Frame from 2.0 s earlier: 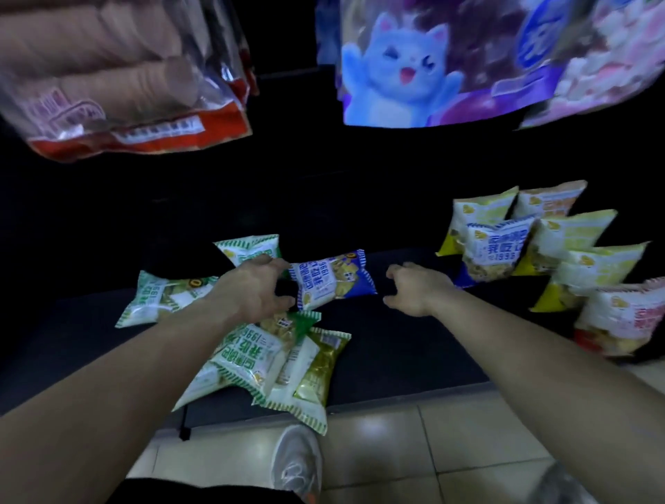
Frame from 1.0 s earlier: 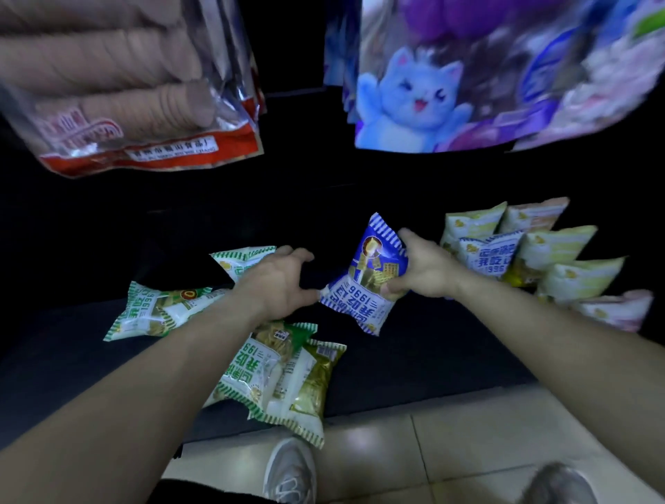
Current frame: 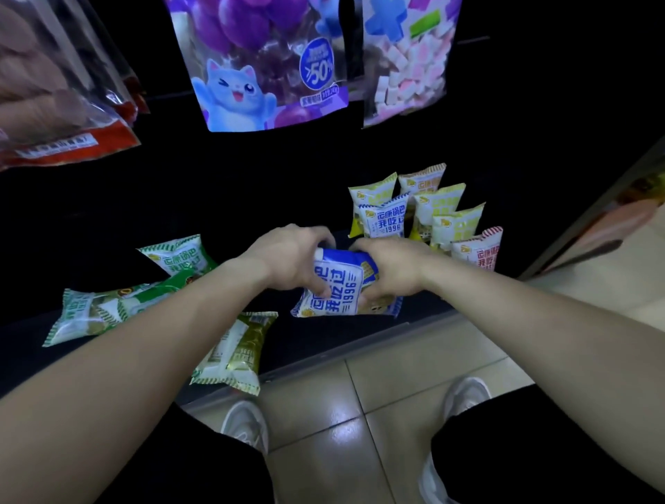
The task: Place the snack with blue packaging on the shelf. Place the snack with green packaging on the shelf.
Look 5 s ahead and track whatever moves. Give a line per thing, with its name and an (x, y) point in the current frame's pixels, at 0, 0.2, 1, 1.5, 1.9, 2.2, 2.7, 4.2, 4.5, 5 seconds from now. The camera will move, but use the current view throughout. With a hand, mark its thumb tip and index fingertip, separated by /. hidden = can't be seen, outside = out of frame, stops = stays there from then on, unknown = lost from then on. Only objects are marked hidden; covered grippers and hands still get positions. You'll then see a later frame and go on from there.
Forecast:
blue and white snack bag: (346, 286) (354, 254) (392, 255) (406, 250) (398, 242) stops
green and white snack bag: (201, 337) (201, 337) (201, 337) (201, 337) (201, 337) (201, 337) (201, 337) (284, 245) (308, 262) (338, 263)
left hand: (330, 293)/(331, 245) (336, 264)/(323, 218) (387, 256)/(377, 231) (397, 246)/(391, 225) (385, 244)/(374, 214) (330, 269)/(319, 237) (177, 325)/(169, 289) (252, 268)/(243, 234) (287, 275)/(272, 240) (322, 259)/(310, 199)
right hand: (357, 303)/(350, 251) (363, 277)/(362, 237) (447, 288)/(456, 265) (458, 295)/(465, 275) (439, 288)/(446, 266) (371, 274)/(378, 247) (248, 321)/(251, 287) (269, 263)/(306, 210) (320, 271)/(348, 194) (345, 283)/(343, 243)

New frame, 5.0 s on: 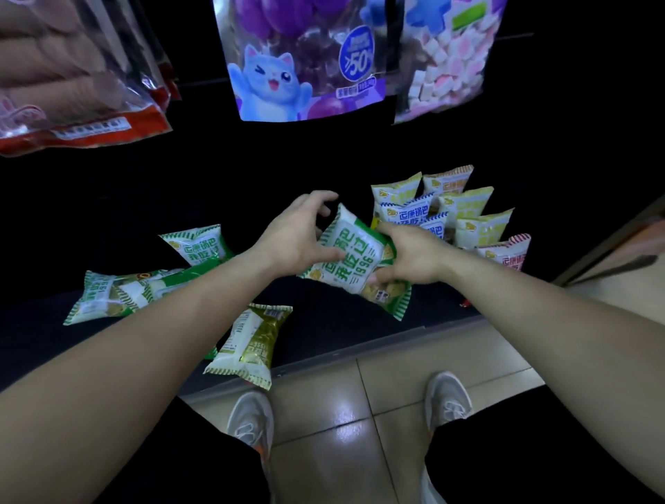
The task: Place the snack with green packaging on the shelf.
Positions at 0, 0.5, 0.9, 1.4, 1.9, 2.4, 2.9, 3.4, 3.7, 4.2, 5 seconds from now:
green and white snack bag: (359, 262) (383, 271) (422, 276) (438, 283) stops
olive and white snack bag: (250, 345) (250, 345) (250, 345) (250, 345) (250, 345) (250, 345) (246, 345) (243, 323) (247, 297) (261, 281) (348, 251)
left hand: (345, 256)/(337, 195) (375, 269)/(360, 229) (424, 273)/(410, 241) (440, 278)/(429, 249) (417, 267)/(411, 231) (280, 280)/(272, 246) (183, 317)/(182, 285) (198, 314)/(198, 288) (204, 306)/(203, 279) (215, 294)/(213, 262) (346, 254)/(329, 215)
right hand: (366, 282)/(366, 241) (416, 275)/(427, 243) (488, 310)/(494, 294) (499, 313)/(504, 292) (467, 298)/(475, 278) (339, 290)/(346, 260) (238, 360)/(252, 314) (246, 343)/(247, 304) (255, 293)/(247, 276) (268, 292)/(258, 256) (407, 253)/(417, 219)

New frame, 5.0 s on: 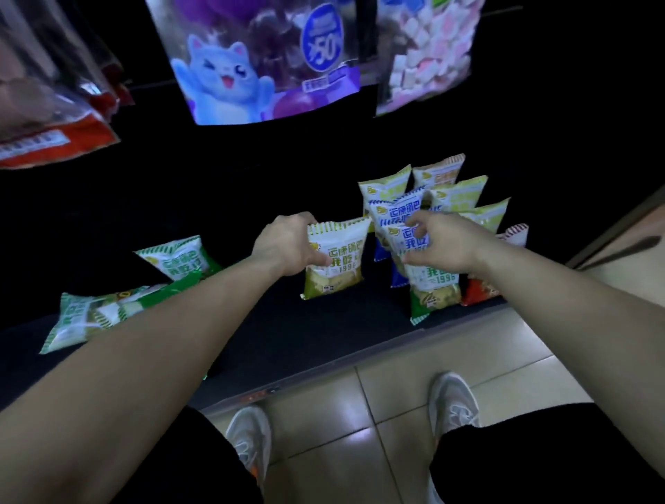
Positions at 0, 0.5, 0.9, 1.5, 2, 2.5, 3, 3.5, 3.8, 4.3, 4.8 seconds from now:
olive and white snack bag: (336, 258) (339, 222) (336, 217) (331, 209) stops
green and white snack bag: (163, 309) (163, 309) (163, 309) (163, 309) (163, 309) (146, 328) (193, 300) (285, 290) (321, 262) (350, 245) (343, 236)
left hand: (333, 262)/(313, 220) (340, 226)/(321, 200) (332, 219)/(309, 195) (257, 281)/(243, 248) (73, 372)/(53, 336) (89, 345)/(71, 311) (144, 330)/(128, 278) (279, 297)/(261, 250) (320, 265)/(304, 228) (347, 244)/(333, 217) (340, 239)/(324, 205)
right hand: (398, 257)/(407, 219) (417, 268)/(420, 243) (408, 275)/(412, 254) (320, 263)/(325, 235) (192, 328)/(189, 293) (164, 331)/(144, 303) (179, 301)/(198, 260) (311, 280)/(317, 242) (399, 266)/(405, 242) (393, 274)/(399, 253) (377, 265)/(384, 245)

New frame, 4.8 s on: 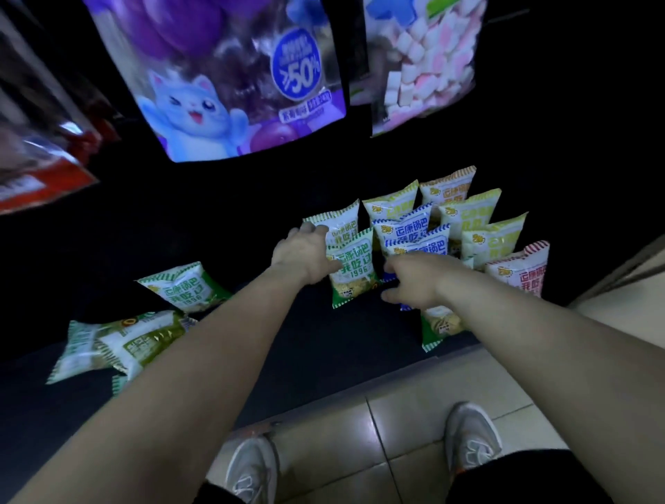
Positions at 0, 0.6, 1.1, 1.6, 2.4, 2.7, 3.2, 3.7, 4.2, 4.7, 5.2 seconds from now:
green and white snack bag: (185, 288) (185, 288) (176, 291) (192, 293) (356, 321) (355, 300) (370, 298) (365, 296) stops
green and white snack bag: (157, 402) (157, 402) (157, 402) (157, 402) (157, 402) (157, 402) (157, 402) (157, 402) (157, 402) (146, 414) (140, 399)
left hand: (341, 264)/(324, 227) (113, 400)/(97, 338) (86, 361)/(69, 320) (94, 369)/(79, 326) (351, 328)/(335, 281) (355, 302)/(335, 271) (366, 295)/(345, 264) (221, 352)/(212, 309) (64, 475)/(65, 422) (67, 479)/(73, 435) (76, 453)/(75, 401)
right hand: (379, 295)/(388, 270) (215, 346)/(215, 297) (168, 306)/(171, 266) (189, 304)/(195, 274) (386, 314)/(398, 253) (418, 313)/(432, 283) (404, 319)/(418, 299) (291, 333)/(303, 301) (165, 397)/(171, 370) (166, 431)/(174, 376) (164, 436)/(167, 363)

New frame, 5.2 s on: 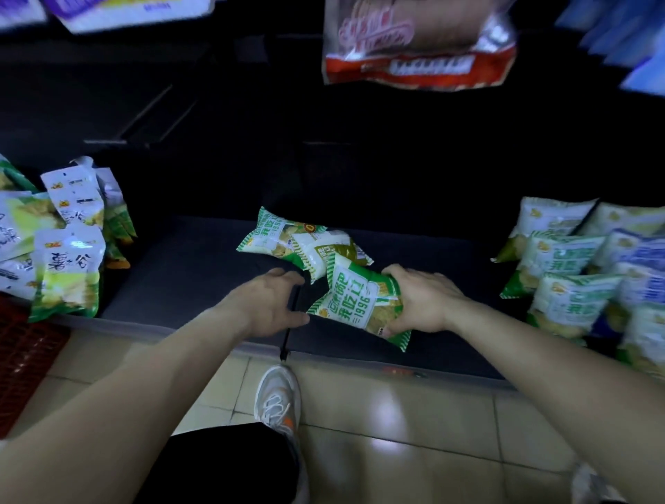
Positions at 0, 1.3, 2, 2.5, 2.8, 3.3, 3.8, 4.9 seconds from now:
green and white snack bag: (361, 299) (599, 361) (600, 352) stops
olive and white snack bag: (330, 250) (330, 250) (330, 250) (330, 250) (330, 250) (323, 254) (331, 237) (422, 251)
left hand: (310, 319)/(303, 276) (591, 362)/(583, 314) (564, 339)/(555, 287) (365, 301)/(349, 261) (296, 285)/(286, 252) (273, 281)/(263, 255) (271, 282)/(260, 257) (374, 255)/(361, 209)
right hand: (380, 340)/(379, 279) outside outside (442, 323)/(439, 278) (362, 279)/(363, 249) (301, 287)/(311, 237) (335, 253)/(320, 240) (436, 242)/(432, 209)

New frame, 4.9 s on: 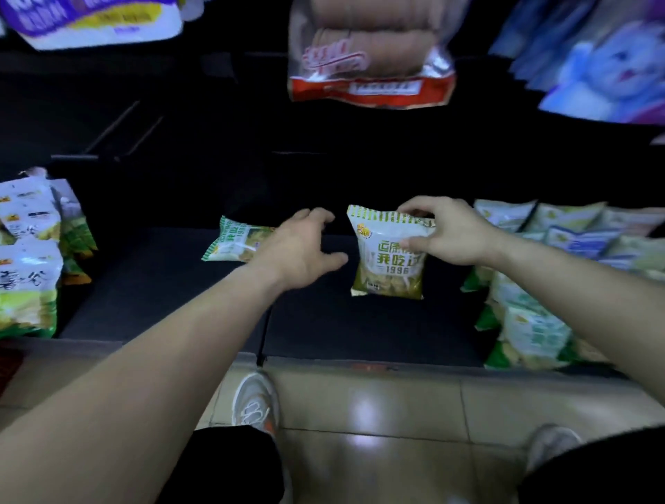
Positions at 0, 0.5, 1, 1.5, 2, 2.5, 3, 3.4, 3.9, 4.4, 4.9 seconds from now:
olive and white snack bag: (390, 253) (469, 295) (431, 242) (435, 236) (443, 232) stops
green and white snack bag: (239, 241) (239, 241) (239, 241) (239, 241) (239, 241) (239, 241) (239, 241) (240, 242) (254, 262) (288, 273) (434, 275)
left hand: (345, 258)/(331, 215) (501, 305)/(481, 251) (454, 242)/(435, 208) (451, 227)/(438, 203) (456, 227)/(442, 197) (385, 261)/(371, 234) (227, 293)/(211, 261) (207, 293)/(197, 271) (204, 300)/(194, 278) (229, 285)/(214, 258) (434, 308)/(404, 243)
right hand: (400, 243)/(396, 213) (514, 286)/(517, 246) (543, 312)/(545, 277) (532, 313)/(537, 282) (518, 307)/(520, 277) (446, 278)/(449, 248) (311, 282)/(312, 252) (254, 256)/(255, 225) (239, 274)/(262, 241) (284, 302)/(292, 253) (440, 325)/(439, 231)

